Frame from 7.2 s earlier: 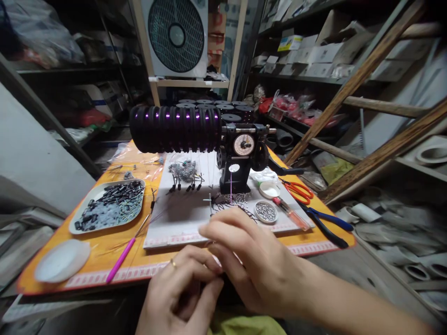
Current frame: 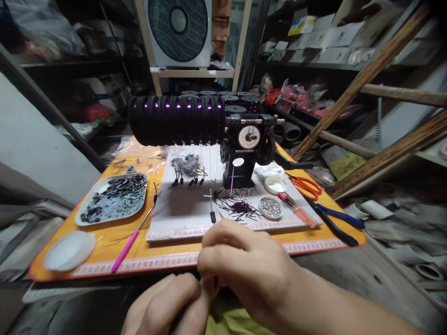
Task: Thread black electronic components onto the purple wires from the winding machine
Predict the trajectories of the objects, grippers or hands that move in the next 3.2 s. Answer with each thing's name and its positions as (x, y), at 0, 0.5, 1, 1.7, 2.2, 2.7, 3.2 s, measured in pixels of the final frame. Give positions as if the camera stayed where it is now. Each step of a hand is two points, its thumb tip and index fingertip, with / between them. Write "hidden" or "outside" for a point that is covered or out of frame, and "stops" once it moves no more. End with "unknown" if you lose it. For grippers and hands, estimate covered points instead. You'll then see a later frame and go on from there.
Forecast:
thin purple wire: (231, 191) (229, 193) (228, 198) (231, 195) (229, 193) (231, 226) (238, 228)
tiny black sleeve component: hidden hidden hidden hidden hidden (229, 280) (240, 287)
right hand: (210, 270)/(198, 288) (210, 268)/(198, 267) (213, 277)/(210, 282) (225, 282)/(224, 287) (227, 279)/(222, 265) (243, 299)/(238, 307) (279, 332)/outside

